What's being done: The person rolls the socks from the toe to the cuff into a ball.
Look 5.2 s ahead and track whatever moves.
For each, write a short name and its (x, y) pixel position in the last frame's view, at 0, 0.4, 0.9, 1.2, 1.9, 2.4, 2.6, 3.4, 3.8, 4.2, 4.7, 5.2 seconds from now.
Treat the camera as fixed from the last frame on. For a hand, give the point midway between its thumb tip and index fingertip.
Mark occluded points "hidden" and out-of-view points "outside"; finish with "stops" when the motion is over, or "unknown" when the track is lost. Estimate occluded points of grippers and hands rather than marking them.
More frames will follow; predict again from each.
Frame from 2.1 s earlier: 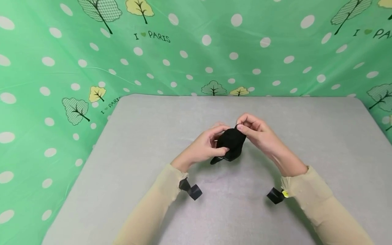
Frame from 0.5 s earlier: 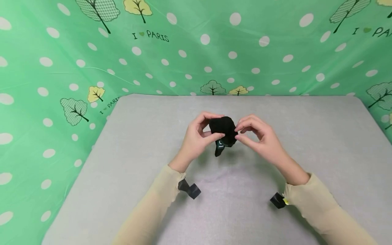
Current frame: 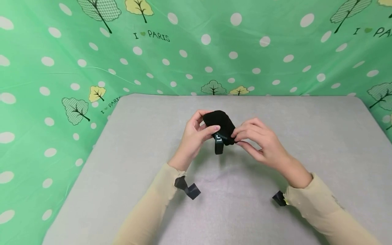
left hand: (215, 121) (208, 115) (211, 122) (210, 122) (213, 120) (215, 121) (216, 123) (221, 124) (216, 123) stops
right hand: (234, 141) (234, 137) (234, 130) (230, 132) (232, 132) (230, 132) (233, 126) (234, 125) (230, 131) (232, 129) (233, 128) (231, 134)

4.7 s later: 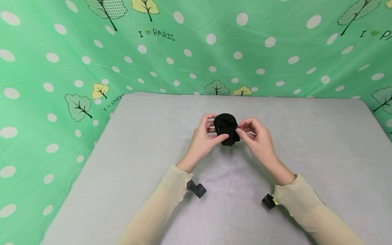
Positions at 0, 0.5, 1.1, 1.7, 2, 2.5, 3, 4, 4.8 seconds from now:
black sock bundle: (226, 129) (225, 129) (226, 130) (225, 129) (222, 129) (226, 132) (225, 139) (230, 134) (227, 131)
left hand: (221, 126) (219, 125) (220, 126) (222, 127) (219, 126) (223, 126) (227, 131) (225, 136) (221, 132)
right hand: (236, 128) (234, 135) (235, 137) (233, 139) (230, 142) (235, 136) (236, 134) (240, 132) (237, 138)

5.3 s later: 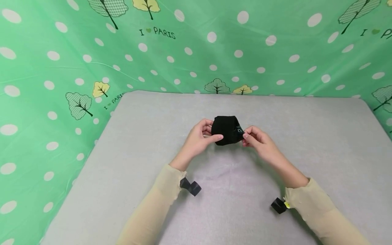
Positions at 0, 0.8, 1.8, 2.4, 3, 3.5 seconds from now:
black sock bundle: (227, 130) (235, 130) (236, 130) (234, 130) (238, 124) (238, 129)
left hand: (218, 131) (229, 133) (231, 132) (229, 131) (232, 124) (232, 129)
right hand: (242, 136) (237, 126) (239, 126) (238, 131) (241, 124) (240, 129)

